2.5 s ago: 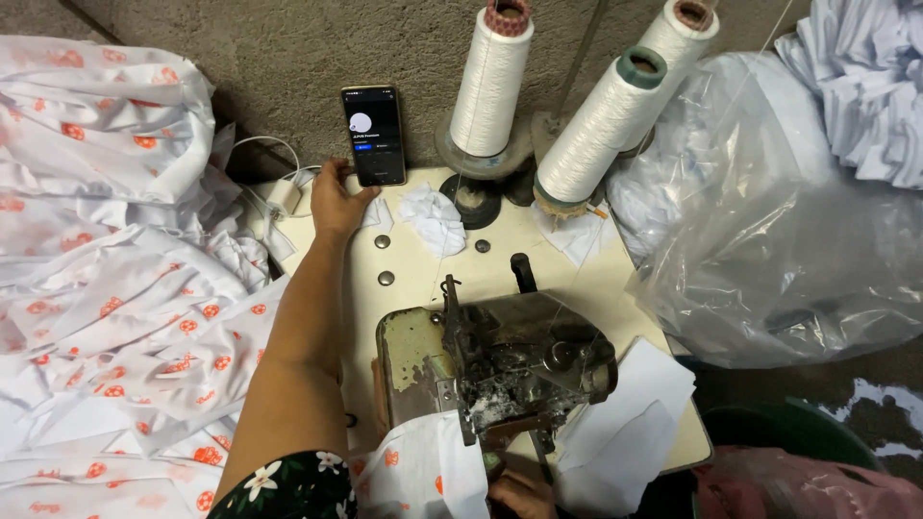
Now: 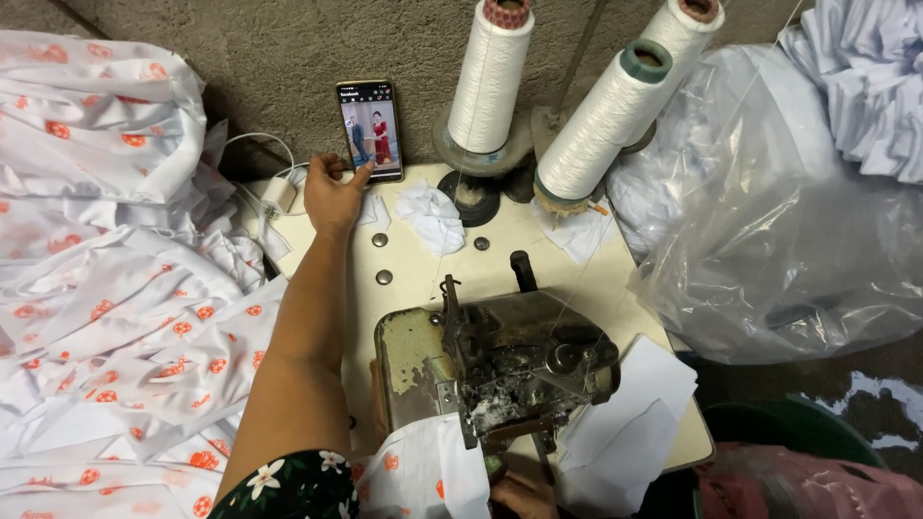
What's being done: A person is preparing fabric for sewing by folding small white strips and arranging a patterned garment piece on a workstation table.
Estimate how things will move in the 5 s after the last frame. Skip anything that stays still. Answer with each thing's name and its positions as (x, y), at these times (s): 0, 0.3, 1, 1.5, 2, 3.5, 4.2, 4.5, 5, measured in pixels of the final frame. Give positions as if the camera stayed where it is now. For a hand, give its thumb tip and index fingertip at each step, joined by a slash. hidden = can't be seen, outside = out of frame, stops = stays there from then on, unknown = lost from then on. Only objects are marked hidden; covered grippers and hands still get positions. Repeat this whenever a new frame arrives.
white garment piece with orange print: hidden (169, 498) outside outside outside outside outside outside outside
white fabric strip: hidden (467, 477) outside outside (456, 482) (434, 427) (419, 393) (396, 386) (415, 454)
left hand: (373, 167)/(336, 160) (362, 164)/(331, 156) outside/(482, 493) outside/(482, 507) outside/(477, 503) (460, 512)/(470, 490) (469, 490)/(469, 473) (447, 449)/(445, 429) (405, 445)/(402, 428)

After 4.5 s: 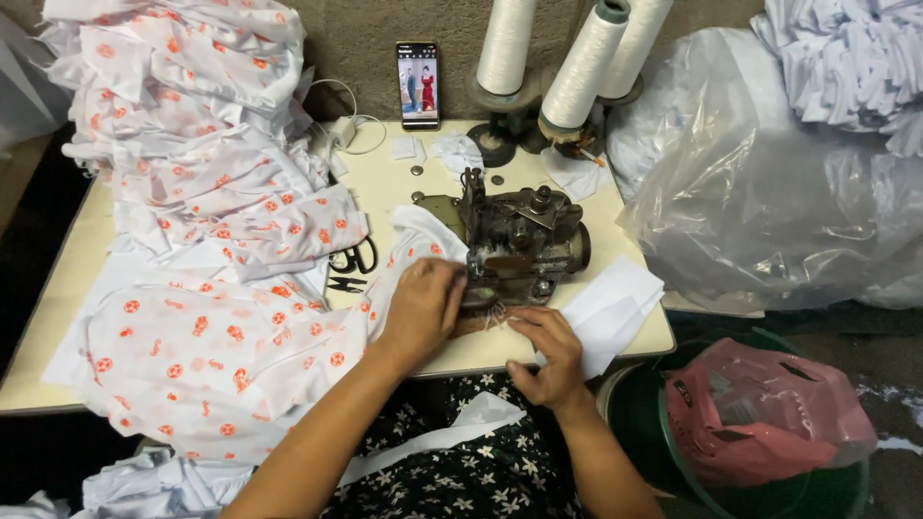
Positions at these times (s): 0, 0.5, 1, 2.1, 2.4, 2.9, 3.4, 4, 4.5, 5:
white garment piece with orange print: (238, 353) (236, 369) (204, 406) (191, 420) (193, 429) (273, 398) (272, 385) (266, 391) (278, 383) (308, 403)
white fabric strip: (431, 231) (441, 298) hidden (373, 439) (358, 472) (303, 405) (256, 347) (249, 362) (259, 358) (246, 381)
left hand: (463, 281)/(463, 269) (433, 285)/(431, 275) (497, 327)/(498, 297) (335, 386)/(340, 383) (389, 451)/(355, 429) (169, 253)/(156, 241) (456, 282)/(449, 270) (481, 321)/(472, 295) (499, 335)/(482, 289) (509, 363)/(512, 330)
right hand: (504, 364)/(508, 324) (442, 374)/(443, 353) (449, 351)/(449, 358) (401, 440)/(382, 354) (371, 446)/(367, 439) (432, 381)/(433, 369) (446, 367)/(450, 376) (452, 396)/(448, 412) (461, 408)/(455, 422) (576, 371)/(591, 372)

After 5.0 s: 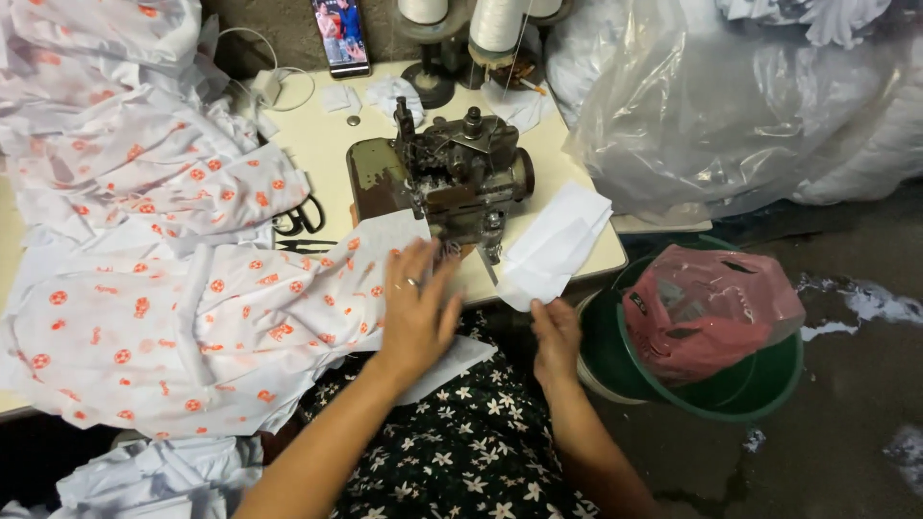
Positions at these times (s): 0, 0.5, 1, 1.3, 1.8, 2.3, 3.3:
white garment piece with orange print: (216, 332) (149, 378) stops
white fabric strip: (554, 248) (545, 261) (445, 300) (433, 290) (428, 318) (416, 285) (427, 304)
left hand: (460, 294)/(457, 260) (525, 315)/(530, 290) (434, 261)/(440, 278) (397, 241)/(393, 263) (380, 238)/(371, 252) (372, 214)/(374, 203) (398, 225)/(389, 208)
right hand: (533, 298)/(548, 297) (512, 309)/(514, 315) (461, 311)/(459, 300) (464, 296)/(464, 308) (470, 373)/(454, 360) (456, 357)/(462, 358) (452, 379)/(460, 392)

